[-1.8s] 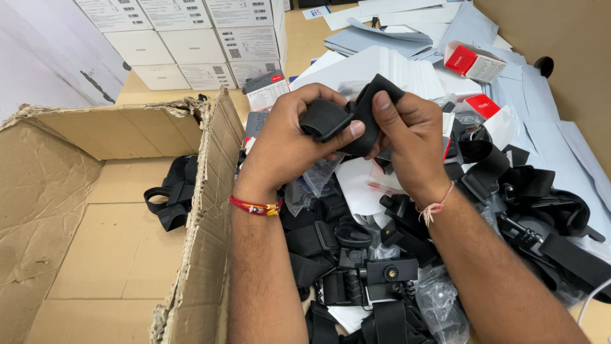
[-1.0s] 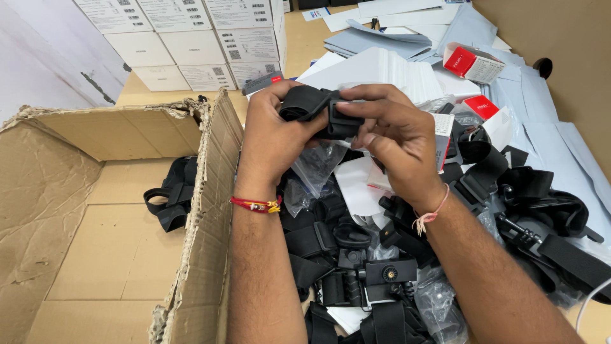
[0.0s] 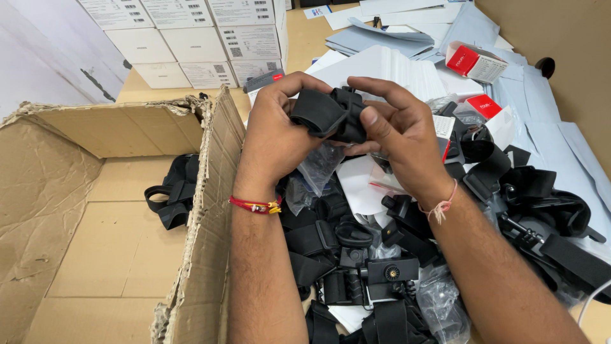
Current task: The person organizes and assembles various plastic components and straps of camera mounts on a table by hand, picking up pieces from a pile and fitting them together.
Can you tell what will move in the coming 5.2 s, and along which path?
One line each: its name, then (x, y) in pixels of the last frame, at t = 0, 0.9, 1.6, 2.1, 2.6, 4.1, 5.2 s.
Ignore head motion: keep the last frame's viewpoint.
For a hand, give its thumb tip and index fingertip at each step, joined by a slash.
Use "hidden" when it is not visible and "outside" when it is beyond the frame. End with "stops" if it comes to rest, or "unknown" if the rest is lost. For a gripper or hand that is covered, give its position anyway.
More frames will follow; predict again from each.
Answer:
black head strap camera mount: (329, 114) (344, 125) (345, 132) (348, 120) (363, 108) (350, 120) (336, 135)
left hand: (334, 125)/(331, 95) (337, 133)/(341, 106) (316, 142)/(338, 113) (321, 130)/(325, 98) (354, 110)/(346, 102) (358, 139)/(333, 112) (324, 150)/(324, 124)
right hand: (363, 113)/(352, 82) (355, 138)/(367, 118) (354, 123)/(353, 103) (363, 109)/(350, 120) (374, 100)/(360, 107) (363, 120)/(378, 84) (355, 152)/(359, 123)

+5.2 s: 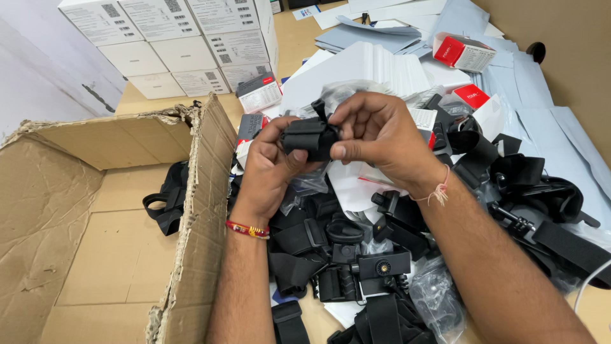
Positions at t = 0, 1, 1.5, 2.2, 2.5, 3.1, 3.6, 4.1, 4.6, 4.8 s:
black head strap camera mount: (311, 136) (301, 144) (296, 150) (286, 132) (176, 146) (174, 169) (173, 182) stops
black head strap camera mount: (289, 322) (289, 322) (289, 322) (289, 322) (289, 322) (289, 322) (289, 322) (281, 335) (284, 323) (305, 283)
left hand: (302, 151)/(303, 125) (284, 153)/(288, 126) (282, 167)/(286, 113) (265, 158)/(267, 112) (273, 154)/(278, 127) (281, 151)/(281, 128) (276, 153)/(277, 128) (280, 153)/(286, 131) (295, 154)/(301, 134) (299, 155)/(297, 134)
right hand: (331, 151)/(333, 122) (315, 165)/(313, 130) (316, 167)/(314, 143) (315, 148)/(304, 119) (218, 158)/(193, 123) (179, 166)/(183, 170) (277, 291)/(286, 282) outside/(281, 334) outside/(306, 333) (331, 301)/(331, 284)

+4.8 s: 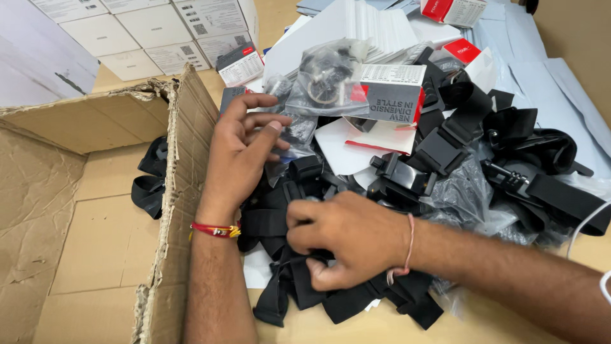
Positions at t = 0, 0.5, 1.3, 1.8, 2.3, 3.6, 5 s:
black head strap camera mount: (284, 250) (303, 150) (329, 143) (383, 130) (339, 148) (331, 160) (345, 169)
left hand: (276, 125)/(273, 103) (324, 165)/(304, 119) (322, 142)/(334, 133) (348, 154)/(352, 130) (338, 163)/(330, 134) (316, 151)/(308, 137) (326, 191)/(324, 158)
right hand: (318, 270)/(317, 253) (309, 137)/(301, 116) (344, 181)/(350, 117) (400, 138)/(406, 109) (358, 176)/(371, 122) (366, 164)/(367, 147) (353, 181)/(369, 146)

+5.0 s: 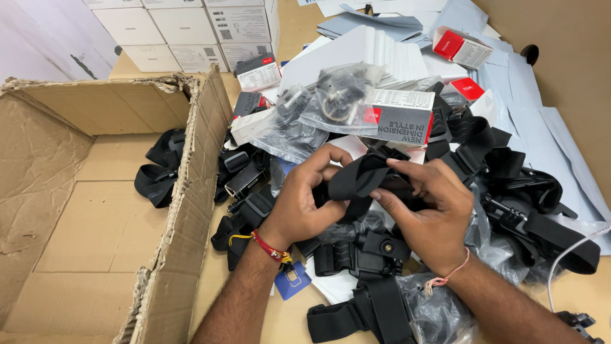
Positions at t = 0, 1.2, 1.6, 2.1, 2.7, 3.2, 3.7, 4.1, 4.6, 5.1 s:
black head strap camera mount: (367, 182) (357, 185) (357, 184) (369, 187) (361, 179) (367, 185) (346, 182) (348, 177) (341, 173) (332, 170)
left hand: (345, 200)/(348, 169) (339, 174)/(362, 174) (354, 187)/(353, 168) (363, 195)/(347, 189) (338, 176)/(334, 168) (348, 178)/(334, 174) (348, 176)/(327, 179) (367, 211)/(331, 177) (344, 180)/(329, 166) (336, 170)/(320, 156)
right hand: (372, 194)/(392, 163) (378, 188)/(390, 154) (380, 190)/(396, 180) (380, 190)/(396, 183) (383, 192)/(405, 146) (383, 202)/(399, 176) (382, 221)/(388, 173) (372, 235)/(365, 183) (354, 235)/(362, 199) (365, 219)/(356, 207)

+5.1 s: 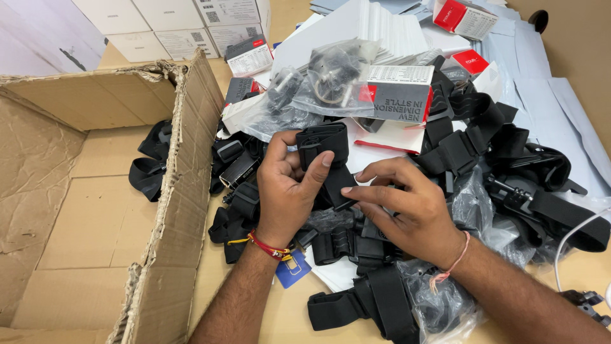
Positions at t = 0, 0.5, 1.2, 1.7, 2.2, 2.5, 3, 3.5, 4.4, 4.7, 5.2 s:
black head strap camera mount: (325, 156) (330, 158) (336, 163) (335, 163) (355, 177) (359, 174) (365, 175) (364, 182) (357, 178) (358, 178) (357, 185)
left hand: (328, 156)/(311, 142) (338, 165)/(311, 156) (345, 168)/(320, 160) (341, 164)/(324, 156) (350, 189)/(337, 172) (351, 190)/(342, 167) (364, 202)/(349, 167) (371, 206)/(345, 183) (362, 204)/(334, 187) (363, 206)/(337, 182) (365, 208)/(348, 178)
right hand: (361, 205)/(351, 193) (363, 198)/(363, 182) (362, 203)/(359, 180) (360, 206)/(361, 183) (370, 190)/(372, 169) (370, 189)/(373, 167) (378, 183)/(377, 161) (391, 173)/(390, 166) (374, 188)/(384, 185) (375, 190)/(382, 182) (380, 187)/(392, 180)

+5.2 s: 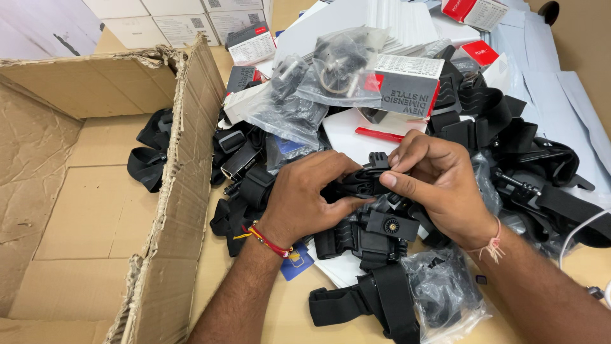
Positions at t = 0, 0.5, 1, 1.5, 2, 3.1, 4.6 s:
black head strap camera mount: (363, 179) (368, 178) (365, 166) (364, 169) (363, 170) (364, 166) (155, 121)
left hand: (371, 202)/(355, 171) (376, 203)/(361, 164) (367, 190)/(350, 158) (360, 189)/(353, 158) (360, 190)/(353, 159) (365, 183)/(351, 158) (291, 113)/(277, 106)
right hand: (386, 181)/(399, 174) (382, 179)/(397, 170) (386, 174)/(391, 150) (381, 179)/(394, 171) (379, 181)/(386, 165) (383, 175)/(395, 151) (381, 169)/(380, 175)

